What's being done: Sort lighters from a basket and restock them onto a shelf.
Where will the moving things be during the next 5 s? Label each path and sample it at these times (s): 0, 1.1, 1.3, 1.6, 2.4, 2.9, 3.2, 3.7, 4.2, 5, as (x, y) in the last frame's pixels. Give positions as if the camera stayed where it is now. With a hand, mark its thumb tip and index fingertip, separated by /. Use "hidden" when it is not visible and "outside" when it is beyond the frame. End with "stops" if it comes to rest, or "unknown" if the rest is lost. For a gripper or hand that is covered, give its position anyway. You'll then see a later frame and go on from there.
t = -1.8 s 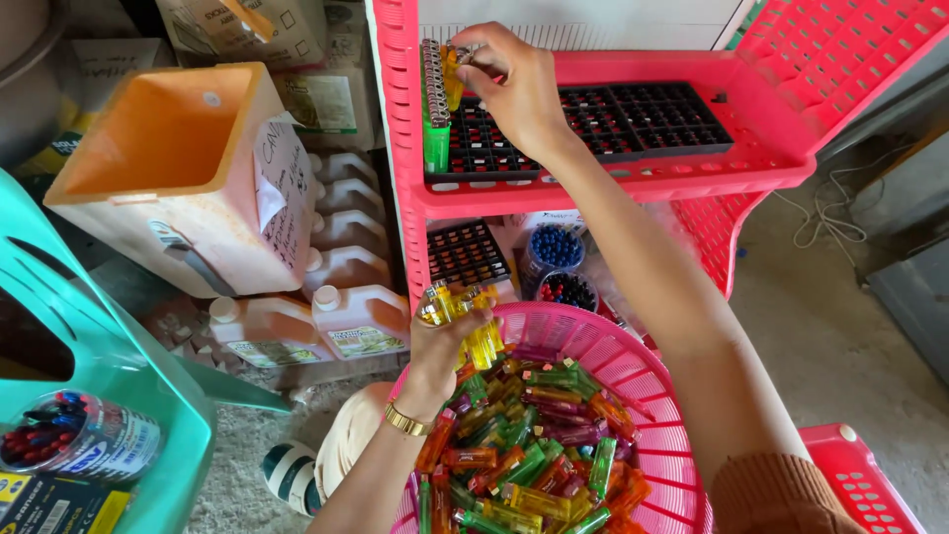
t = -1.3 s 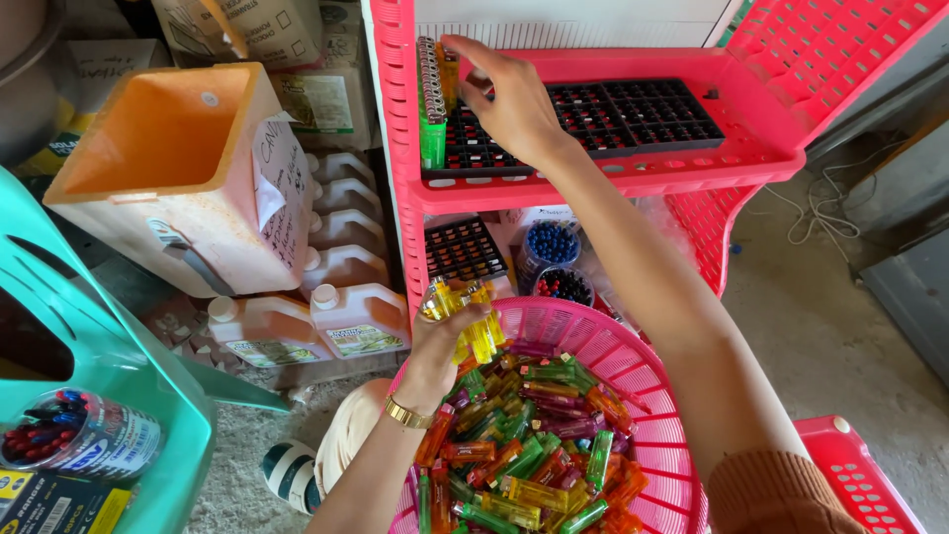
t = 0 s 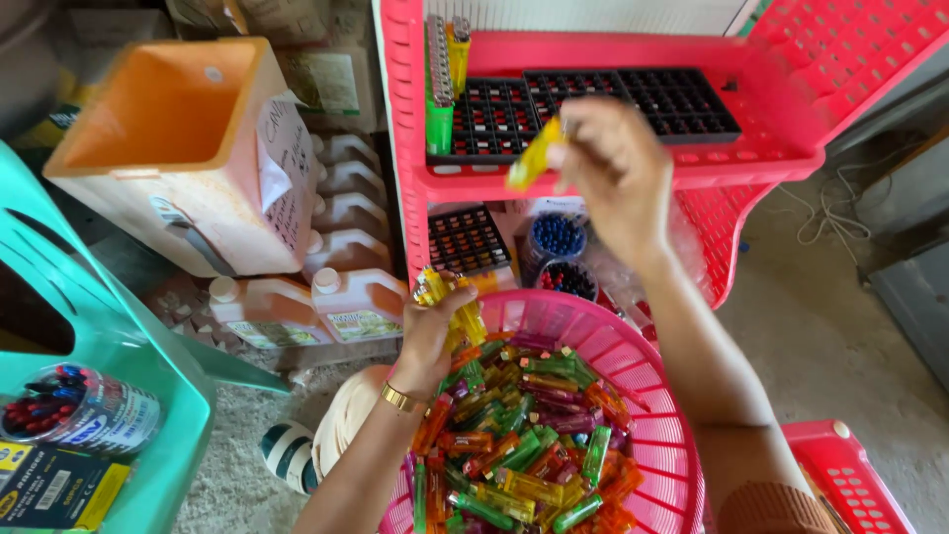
bunch of yellow lighters: (454, 301) (452, 303) (455, 301) (460, 307) (464, 318) (459, 304) stops
yellow lighter: (537, 153) (446, 59) (446, 59) (446, 59) (446, 59) (446, 59) hidden hidden hidden hidden
yellow lighter: hidden hidden hidden hidden (489, 320) (529, 113) (460, 63) (450, 67) (437, 69) (428, 90)
left hand: (471, 291)/(457, 279) (471, 291)/(457, 278) (473, 296)/(461, 275) (481, 301)/(473, 271) (480, 309)/(485, 279) (470, 289)/(479, 286) (475, 298)/(481, 283) (474, 299)/(475, 282) (488, 302)/(481, 277) (492, 308)/(479, 279)
right hand: (554, 153)/(566, 112) (472, 63)/(463, 11) (508, 115)/(502, 91) (511, 252)/(499, 237) (500, 301)/(483, 288) (561, 93)/(569, 63) (473, 44)/(474, 6) (463, 52)/(458, 20) (453, 67)/(436, 24) (489, 282)/(478, 274)

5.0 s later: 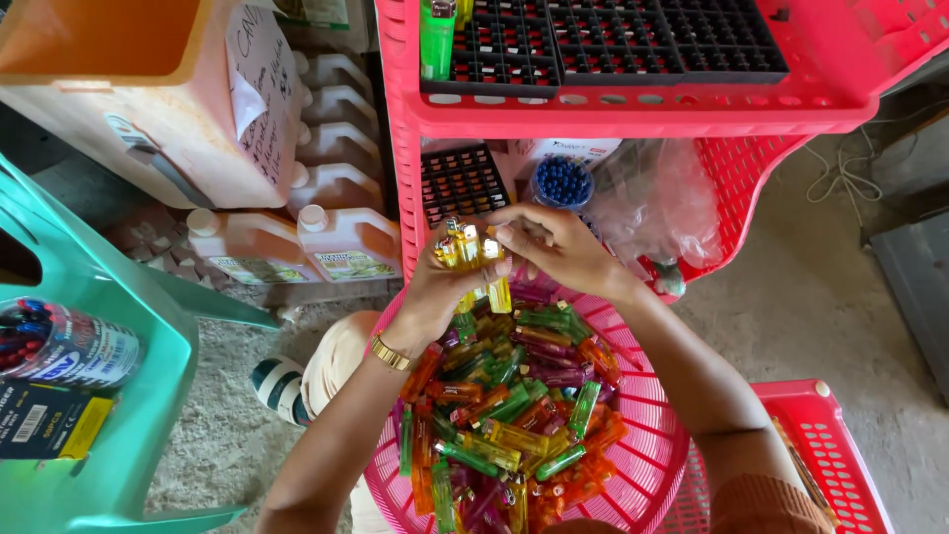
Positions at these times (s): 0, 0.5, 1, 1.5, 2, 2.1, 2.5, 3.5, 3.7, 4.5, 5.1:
pink round basket of lighters: (523, 409) (523, 409) (523, 409) (523, 409) (523, 409) (523, 409) (523, 409) (543, 418) (533, 420) (525, 389) (518, 393)
bunch of yellow lighters: (472, 264) (466, 246) (457, 248) (460, 253) (457, 248) (458, 250) (459, 250) (468, 251) (465, 257) (485, 277) (488, 299)
yellow lighter: hidden (495, 243) outside outside outside outside outside outside outside outside hidden
left hand: (502, 266)/(491, 233) (499, 254)/(482, 220) (476, 241)/(477, 229) (477, 244)/(484, 223) (474, 236)/(477, 217) (478, 238)/(481, 221) (470, 239)/(476, 221) (488, 234)/(484, 211) (493, 258)/(488, 227) (513, 284)/(501, 237) (499, 303)/(486, 285)
right hand: (502, 237)/(490, 227) (509, 228)/(499, 211) outside outside outside outside (490, 237)/(489, 196) (508, 245)/(512, 235) (502, 254)/(509, 239) (506, 259)/(513, 239) (505, 272)/(510, 247)

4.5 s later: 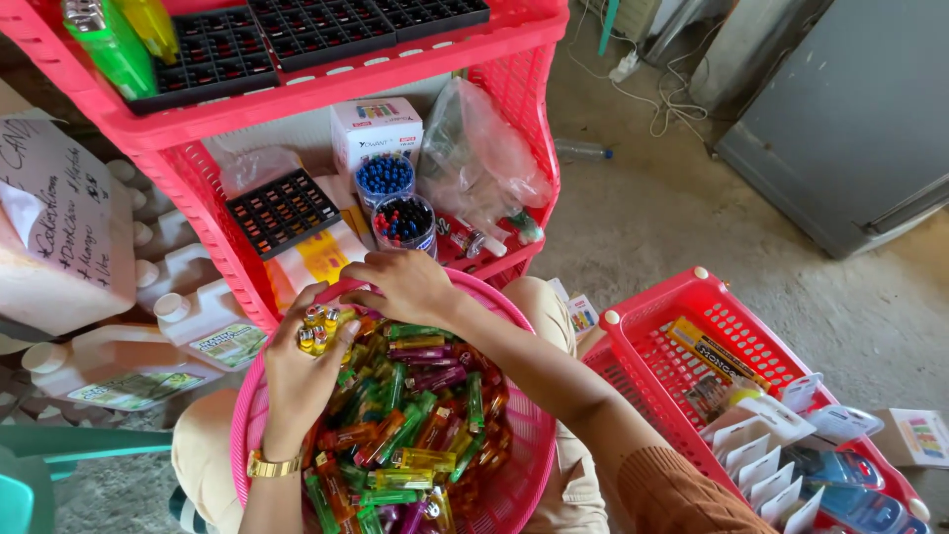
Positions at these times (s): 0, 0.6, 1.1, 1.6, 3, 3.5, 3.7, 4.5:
pink round basket of lighters: (394, 415) (408, 420) (422, 423) (389, 430) stops
bunch of yellow lighters: (323, 329) (356, 345) (367, 335) (335, 307) (363, 291) (341, 280) (335, 279) (298, 270)
yellow lighter: hidden hidden hidden hidden (69, 41) (91, 54) (95, 63) (96, 71)
left hand: (353, 323)/(323, 285) (368, 344)/(347, 333) (377, 342)/(353, 337) (358, 301)/(345, 283) (367, 279)/(382, 274) (344, 266)/(359, 255) (341, 264)/(351, 252) (301, 253)/(315, 242)
right hand: (346, 302)/(347, 280) (357, 314)/(347, 289) (378, 300)/(380, 280) (404, 312)/(391, 292) (129, 38)/outside (138, 47)/outside (141, 53)/(107, 5) (195, 46)/(155, 27)

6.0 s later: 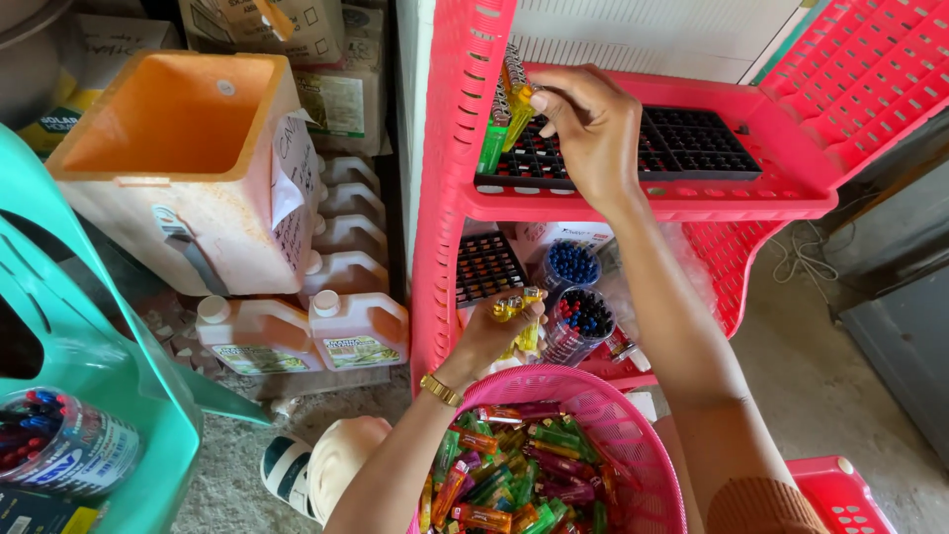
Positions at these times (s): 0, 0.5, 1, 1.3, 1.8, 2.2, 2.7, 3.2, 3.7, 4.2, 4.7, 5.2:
bunch of yellow lighters: (519, 317) (520, 318) (487, 294) (496, 312) (498, 320) (505, 319) (504, 315) (502, 290) (510, 312) hidden hidden hidden
yellow lighter: hidden hidden (514, 277) (530, 298) (568, 169) (522, 127) (512, 135) (520, 134) (520, 134) (520, 134) hidden hidden
yellow lighter: hidden hidden hidden hidden hidden hidden hidden (513, 282) (540, 300) (560, 219) (526, 139) (524, 140)
yellow lighter: hidden hidden hidden hidden hidden hidden hidden (490, 295) (508, 316) (500, 319) (512, 321) (515, 311)
left hand: (538, 305)/(541, 298) (541, 315)/(544, 296) (512, 284)/(513, 271) (520, 299)/(531, 286) (499, 277)/(515, 301) (514, 306)/(528, 304) (511, 299)/(527, 299) (514, 287)/(525, 291) (523, 291)/(542, 310) (513, 288)/(524, 308) (519, 302)/(530, 307) (523, 300)/(528, 282)
right hand: (536, 94)/(532, 74) (530, 104)/(527, 78) (556, 229)/(550, 216) (539, 282)/(522, 254) (596, 161)/(606, 130) (537, 114)/(549, 89) (524, 123)/(526, 99) (560, 137)/(562, 111) (554, 287)/(534, 260) (583, 214)/(589, 186) (545, 131)/(555, 103) (546, 124)/(549, 98)

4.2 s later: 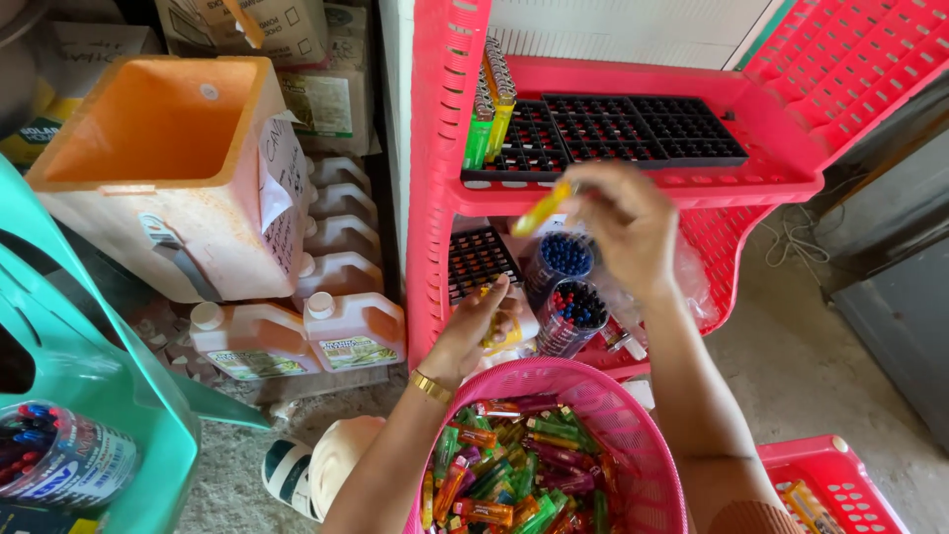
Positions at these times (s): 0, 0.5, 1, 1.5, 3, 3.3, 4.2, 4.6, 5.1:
yellow lighter: (544, 208) (506, 128) (505, 129) (503, 137) hidden hidden hidden hidden hidden
yellow lighter: (491, 311) (503, 313) (506, 303) (523, 293) (499, 132) (495, 138) hidden hidden hidden
left hand: (502, 280)/(515, 300) (509, 294)/(521, 298) (513, 291)/(518, 273) (526, 295)/(543, 280) (501, 276)/(515, 273) (502, 276)/(516, 272) (565, 354)/(570, 357) (539, 405)/(537, 402) (539, 398)/(539, 397)
right hand: (568, 202)/(572, 173) (525, 119)/(535, 90) (526, 112)/(528, 86) (542, 138)/(547, 103) (519, 115)/(517, 84) (506, 122)/(504, 90) (583, 352)/(579, 342) (562, 421)/(560, 404) (545, 432)/(549, 412)

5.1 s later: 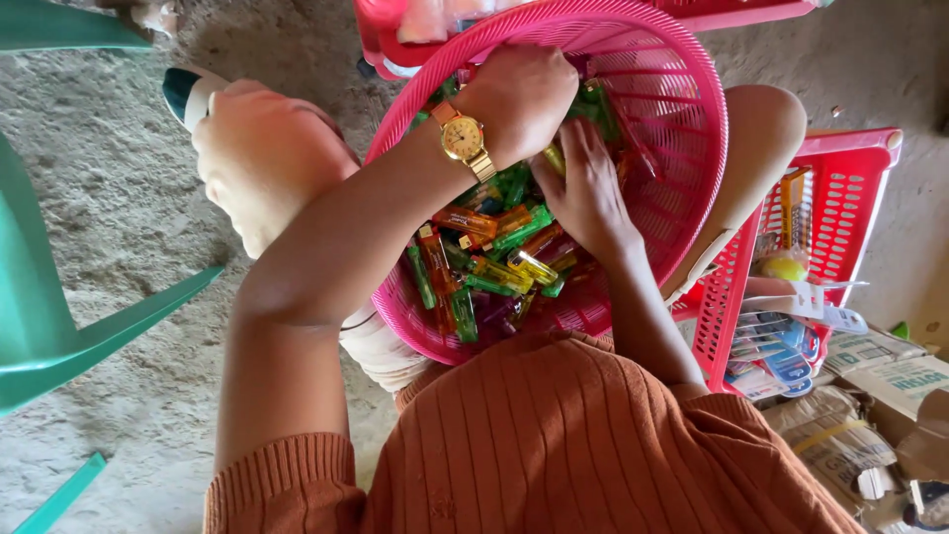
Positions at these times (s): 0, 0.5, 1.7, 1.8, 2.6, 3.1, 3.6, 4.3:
handful of yellow lighters: hidden hidden hidden hidden (647, 102) (615, 100) (613, 104) (594, 162)
left hand: (538, 103)/(537, 101) (560, 108)/(545, 99) (548, 94)/(547, 91) (547, 94)/(547, 89) (686, 84)/(651, 125) (653, 37)/(668, 59) (693, 66)/(676, 65) (570, 157)/(574, 148)
right hand: (539, 158)/(551, 130) (467, 175)/(485, 138) (442, 205)/(429, 169) (443, 207)/(431, 166) (660, 104)/(652, 75) (717, 89)/(717, 58) (660, 150)/(664, 127) (543, 265)/(551, 229)

